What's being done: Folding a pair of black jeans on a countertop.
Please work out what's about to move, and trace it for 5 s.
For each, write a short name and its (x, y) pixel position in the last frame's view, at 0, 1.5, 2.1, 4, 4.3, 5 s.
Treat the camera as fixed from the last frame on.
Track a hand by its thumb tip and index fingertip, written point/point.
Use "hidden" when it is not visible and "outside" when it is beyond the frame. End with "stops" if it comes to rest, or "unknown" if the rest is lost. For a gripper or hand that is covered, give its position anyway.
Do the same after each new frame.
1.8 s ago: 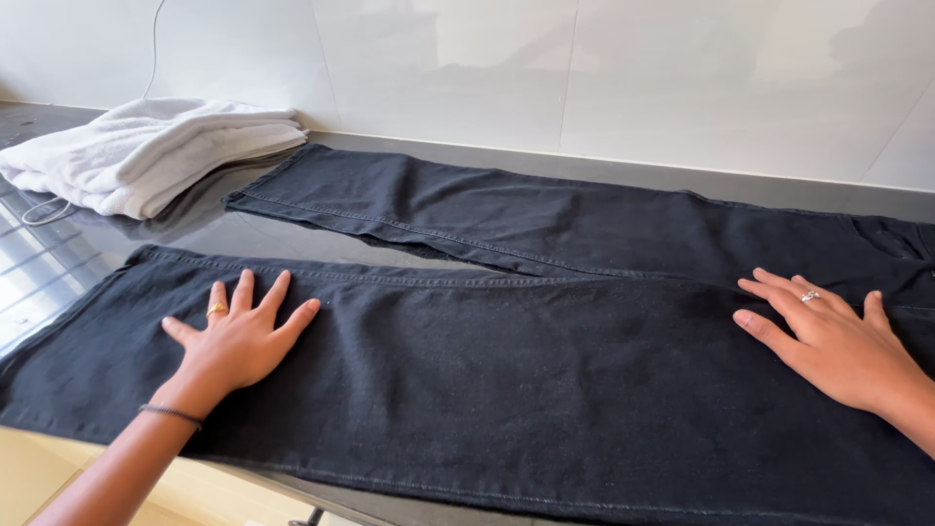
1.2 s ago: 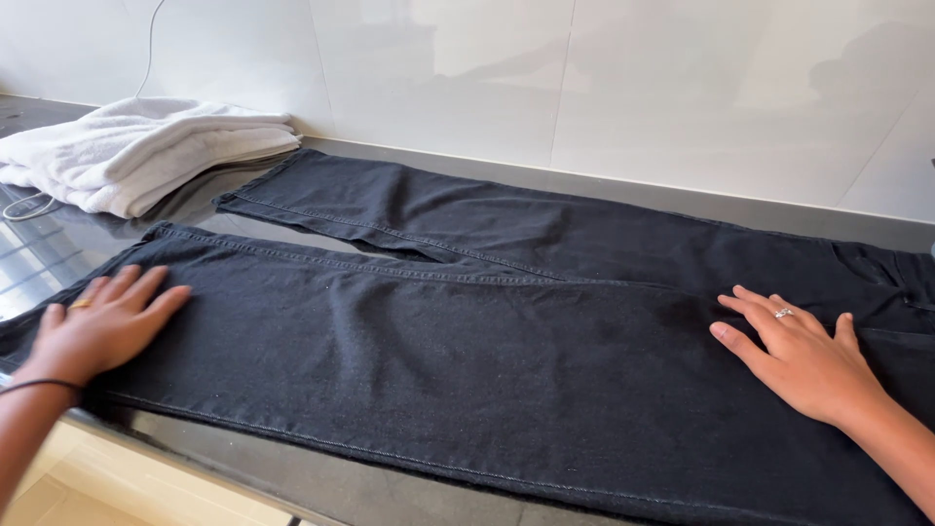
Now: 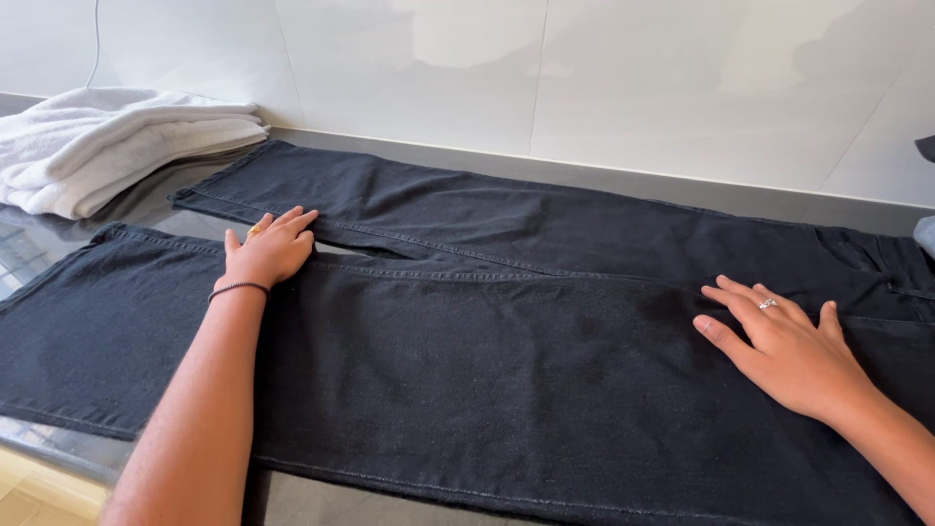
black jeans: (504, 307) (504, 307) (504, 307) (491, 314) (501, 314) (562, 319)
left hand: (306, 239)/(318, 214) (458, 289)/(429, 235) (355, 268)/(342, 227) (28, 396)/(51, 390) unknown
right hand: (700, 328)/(712, 297) (568, 339)/(636, 293) (678, 426)/(664, 350) unknown

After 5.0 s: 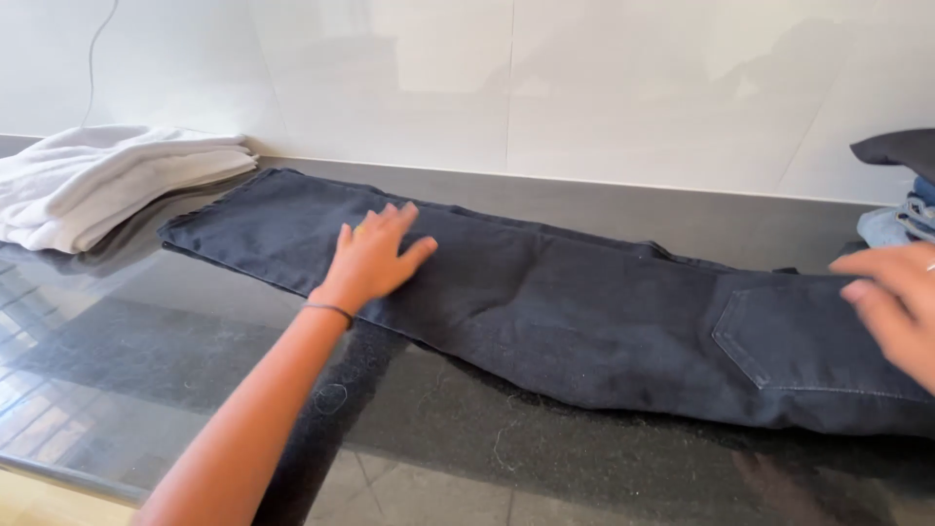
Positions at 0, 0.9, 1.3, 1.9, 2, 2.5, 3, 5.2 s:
black jeans: (533, 307) (453, 327) (451, 323) (453, 360) (450, 360) (440, 313) (437, 332) (549, 306)
left hand: (427, 242)/(402, 204) (283, 310)/(271, 272) (274, 309)/(263, 274) (432, 272)/(421, 262) (416, 274)/(402, 264) (362, 198)/(355, 197) (398, 252)/(373, 250) (267, 262)/(237, 252)

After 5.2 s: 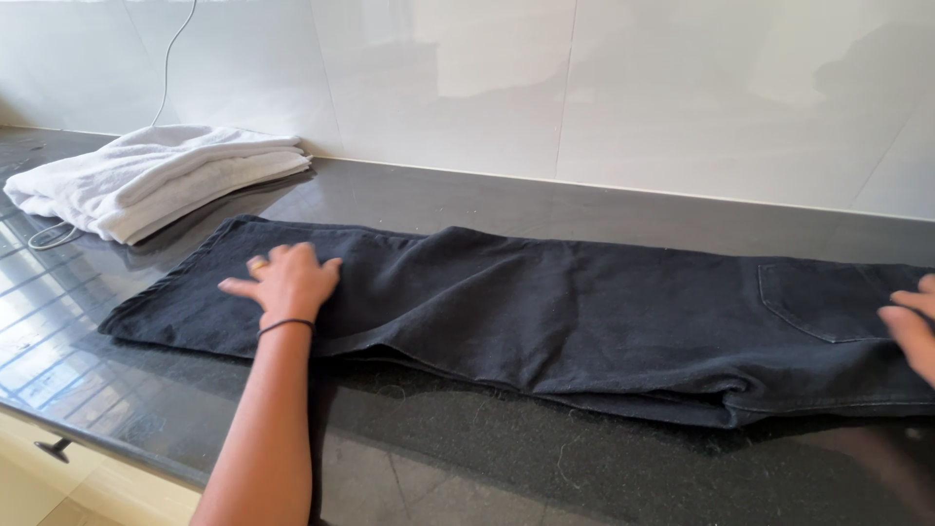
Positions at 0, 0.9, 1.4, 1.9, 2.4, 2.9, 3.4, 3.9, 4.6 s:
black jeans: (606, 319) (613, 286) (648, 282) (621, 354) (620, 355) (608, 351) (610, 352) (603, 352) (597, 357)
left hand: (339, 264)/(311, 254) (468, 284)/(468, 276) (427, 276)/(415, 255) (383, 259)/(364, 239) (250, 271)/(224, 260) (196, 276)/(167, 295) (237, 249)/(235, 251) (230, 265)/(212, 273) (214, 245)/(185, 236)
right hand: (878, 322)/(891, 314) (735, 335)/(736, 290) (822, 337)/(799, 317) (800, 324)/(802, 291) (734, 328)/(740, 291) (716, 325)/(719, 286) (714, 332)/(719, 293) (714, 333)/(718, 293) (722, 330)/(727, 287)

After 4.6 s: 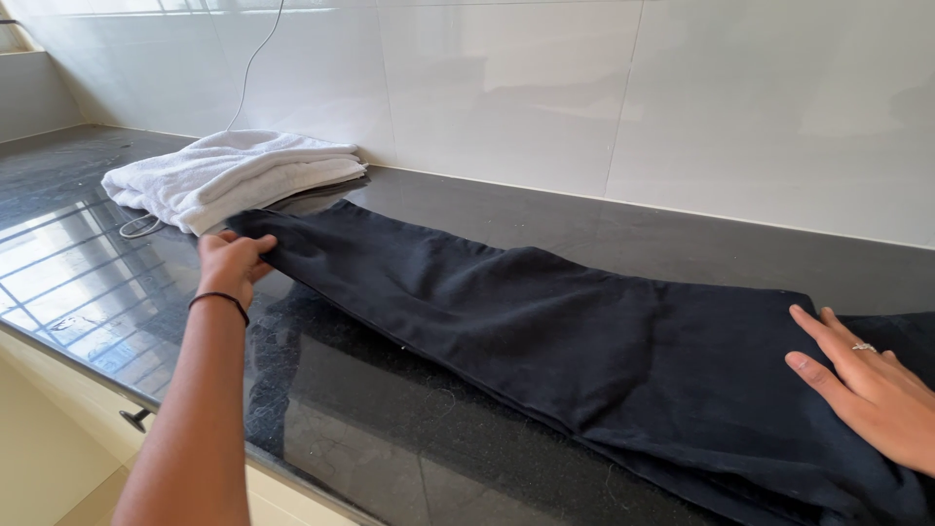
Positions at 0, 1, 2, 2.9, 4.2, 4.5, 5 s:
black jeans: (650, 377) (619, 344) stops
left hand: (274, 242)/(248, 232) (361, 257)/(348, 236) (462, 258)/(449, 234) (509, 278)/(497, 248) (644, 374)/(647, 324) (559, 302)/(552, 266) (510, 279)/(505, 250)
right hand: (792, 358)/(797, 312) (780, 365)/(801, 328) (783, 362)/(805, 327) (783, 360)/(801, 324) (711, 404)/(692, 354) (711, 401)/(689, 352) (739, 388)/(720, 341)

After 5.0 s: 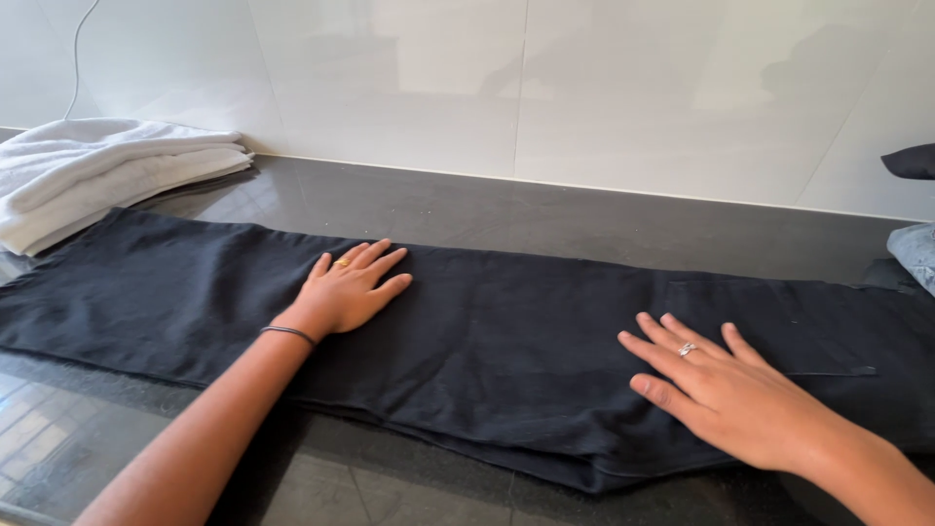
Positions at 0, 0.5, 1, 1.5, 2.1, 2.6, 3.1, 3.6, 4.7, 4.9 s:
black jeans: (504, 351) (472, 346) (480, 346) (487, 352) stops
left hand: (403, 282)/(400, 248) (396, 281)/(362, 256) (643, 385)/(604, 320) (636, 385)/(597, 315) (643, 379)/(605, 312) (640, 380)/(606, 314) (576, 328)/(555, 284) (552, 312)/(531, 273) (558, 327)/(537, 281) (538, 319)/(519, 278)
right hand: (639, 387)/(622, 333) (763, 338)/(770, 304) (831, 322)/(869, 298) (891, 321)/(917, 302) (702, 349)/(710, 309) (607, 319)/(601, 284) (708, 306)/(722, 270) (712, 311)/(730, 276) (662, 372)/(643, 316) (707, 367)/(683, 315)

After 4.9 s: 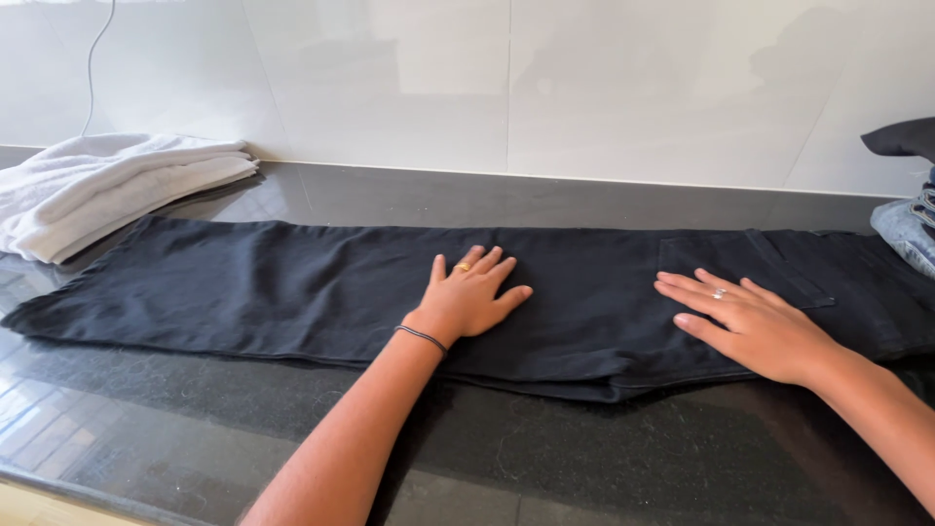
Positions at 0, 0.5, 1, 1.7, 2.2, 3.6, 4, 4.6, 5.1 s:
black jeans: (504, 307) (504, 307) (504, 307) (504, 307) (504, 307) (567, 310) (571, 319) stops
left hand: (526, 293)/(508, 258) (239, 286)/(212, 262) (146, 279)/(127, 272) (309, 271)/(296, 245) (214, 260)/(203, 243) (444, 311)/(431, 276) (469, 293)/(434, 287) (443, 250)/(426, 267) (444, 272)/(444, 252)
right hand: (677, 327)/(657, 284) (691, 325)/(676, 284) (701, 327)/(687, 289) (424, 291)/(450, 257) (429, 287)/(450, 255) (469, 236)/(459, 244) (476, 262)/(475, 248) (473, 267)/(473, 250) (479, 271)/(470, 250)

